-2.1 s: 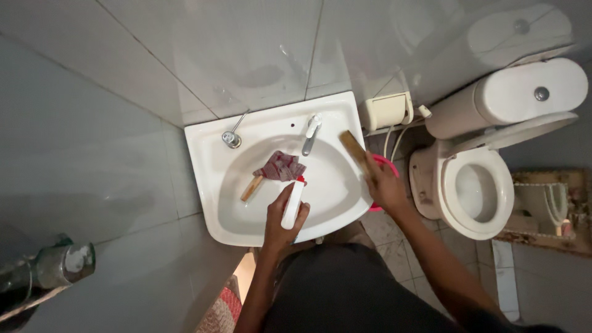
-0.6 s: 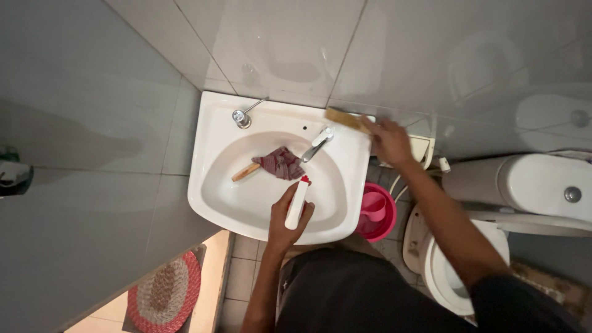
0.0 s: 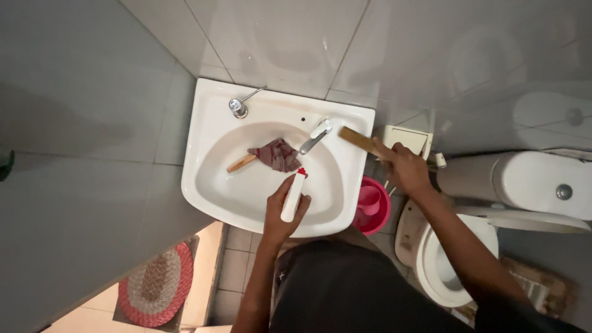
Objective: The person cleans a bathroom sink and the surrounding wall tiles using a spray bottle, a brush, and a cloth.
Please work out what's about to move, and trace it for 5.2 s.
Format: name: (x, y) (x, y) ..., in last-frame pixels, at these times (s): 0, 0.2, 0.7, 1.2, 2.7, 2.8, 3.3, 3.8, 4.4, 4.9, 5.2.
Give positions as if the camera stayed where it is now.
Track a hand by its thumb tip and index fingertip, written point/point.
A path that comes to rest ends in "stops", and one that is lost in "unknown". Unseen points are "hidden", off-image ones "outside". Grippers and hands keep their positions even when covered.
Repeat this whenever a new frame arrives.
white spray bottle with red nozzle: (292, 197) (296, 198) (300, 199) (299, 201) (306, 203) stops
long wooden scrub brush: (367, 145) (363, 143) (350, 163) (367, 162) (368, 152) (367, 140) (348, 147) (343, 157) (348, 151) (356, 183) (362, 156)
left hand: (308, 196)/(301, 175) (311, 198)/(305, 176) (315, 199)/(310, 177) (316, 202)/(311, 180) (321, 205)/(313, 182) stops
right hand: (388, 161)/(379, 135) (373, 166)/(374, 150) (364, 183)/(362, 152) (374, 182)/(372, 153) (376, 173)/(375, 146) (375, 163)/(375, 136) (355, 173)/(355, 143) (356, 177)/(345, 150) (362, 173)/(352, 146) (365, 204)/(364, 173) (368, 186)/(371, 156)

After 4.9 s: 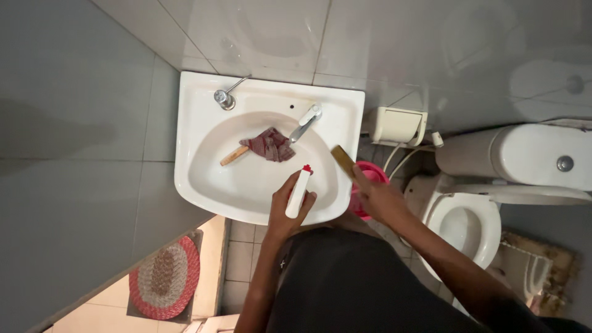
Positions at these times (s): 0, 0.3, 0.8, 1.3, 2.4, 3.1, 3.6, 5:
long wooden scrub brush: (351, 169) (356, 141) (349, 123) (342, 135) (359, 146) (337, 138) (336, 137) (357, 158)
right hand: (361, 191)/(358, 159) (363, 171)/(365, 141) (358, 148)/(355, 119) (352, 158)/(350, 130) (368, 167)/(365, 140) (338, 162)/(343, 133) (339, 160)/(342, 130) (370, 174)/(361, 152)

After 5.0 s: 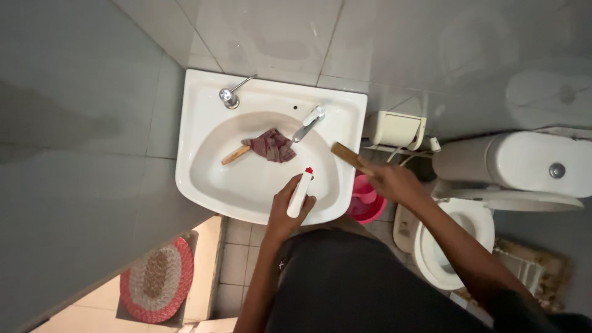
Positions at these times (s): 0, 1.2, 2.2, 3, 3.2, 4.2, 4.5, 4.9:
white spray bottle with red nozzle: (300, 194) (305, 197) (297, 181) (258, 173) (248, 171) (252, 172) (254, 178) (247, 176)
long wooden scrub brush: (357, 162) (356, 142) (329, 99) (354, 98) (312, 88) (336, 153) (330, 131) (339, 142)
left hand: (314, 199)/(306, 177) (317, 202)/(311, 179) (312, 183)/(305, 162) (274, 174)/(267, 153) (264, 173)/(259, 151) (266, 179)/(267, 158) (268, 185)/(270, 162) (263, 185)/(265, 163)
right hand: (369, 177)/(361, 156) (363, 161)/(359, 138) (348, 113)/(332, 94) (370, 110)/(355, 90) (337, 101)/(318, 81) (339, 172)/(345, 149) (323, 149)/(337, 128) (329, 160)/(343, 140)

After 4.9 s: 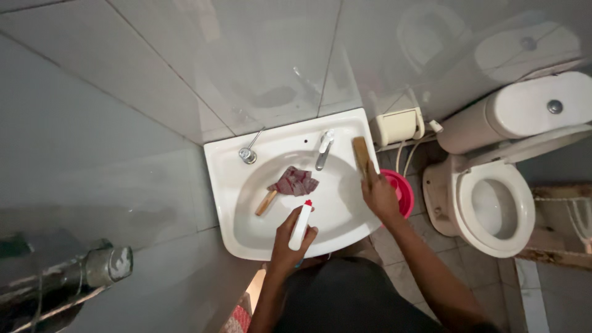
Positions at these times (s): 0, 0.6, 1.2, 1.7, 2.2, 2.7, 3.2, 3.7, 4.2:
long wooden scrub brush: (364, 164) (349, 159) (339, 159) (362, 150) (361, 145) (344, 158) (352, 149) (372, 172) (366, 138)
right hand: (361, 182)/(368, 160) (344, 178)/(354, 155) (337, 178)/(347, 154) (368, 174)/(367, 149) (369, 169)/(366, 144) (345, 178)/(353, 155) (350, 169)/(356, 145) (378, 190)/(376, 163) (378, 156)/(369, 136)

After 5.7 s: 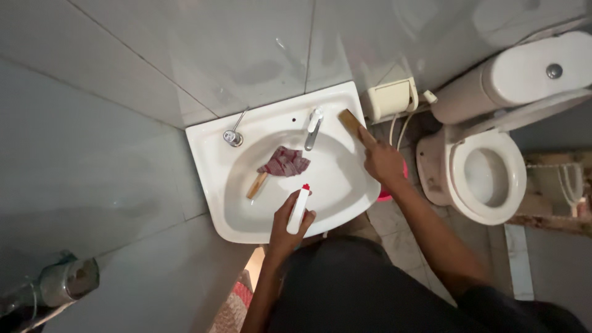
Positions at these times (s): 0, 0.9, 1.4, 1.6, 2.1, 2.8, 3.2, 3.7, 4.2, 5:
white spray bottle with red nozzle: (298, 211) (302, 208) (304, 210) (306, 212) (304, 210) (312, 211) (308, 196) (307, 199) (305, 196) (304, 196)
long wooden scrub brush: (360, 132) (373, 177) (363, 143) (354, 132) (373, 181) (376, 181) (382, 125) (321, 96) (330, 98) (294, 105)
left hand: (314, 213)/(308, 192) (318, 210)/(312, 190) (319, 212)/(315, 190) (320, 213)/(315, 191) (318, 213)/(313, 193) (325, 213)/(317, 192) (322, 194)/(308, 174) (321, 194)/(304, 179) (319, 190)/(300, 177) (317, 190)/(299, 176)
right hand: (371, 155)/(364, 131) (381, 196)/(374, 169) (369, 168)/(360, 140) (364, 154)/(360, 126) (380, 199)/(375, 175) (384, 199)/(382, 173) (391, 146)/(389, 118) (345, 101)/(319, 87) (338, 109)/(314, 97) (314, 108)/(284, 103)

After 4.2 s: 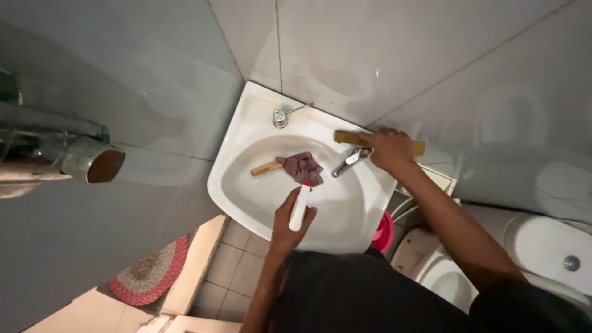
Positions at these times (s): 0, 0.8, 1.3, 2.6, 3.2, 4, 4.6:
white spray bottle with red nozzle: (300, 207) (299, 206) (298, 207) (286, 209) (256, 217) (255, 221) (256, 224)
long wooden scrub brush: (368, 142) (335, 127) (368, 139) (327, 179) (331, 172) (329, 174) (292, 161)
left hand: (314, 209)/(306, 188) (314, 208)/(305, 187) (313, 208)/(304, 188) (295, 222)/(296, 198) (268, 229)/(273, 207) (268, 233)/(273, 212) (269, 235)/(274, 214)
right hand: (369, 154)/(355, 132) (349, 141)/(328, 121) (372, 148)/(358, 134) (310, 194)/(330, 178) (307, 186)/(324, 174) (306, 187)/(323, 173) (293, 183)/(303, 165)

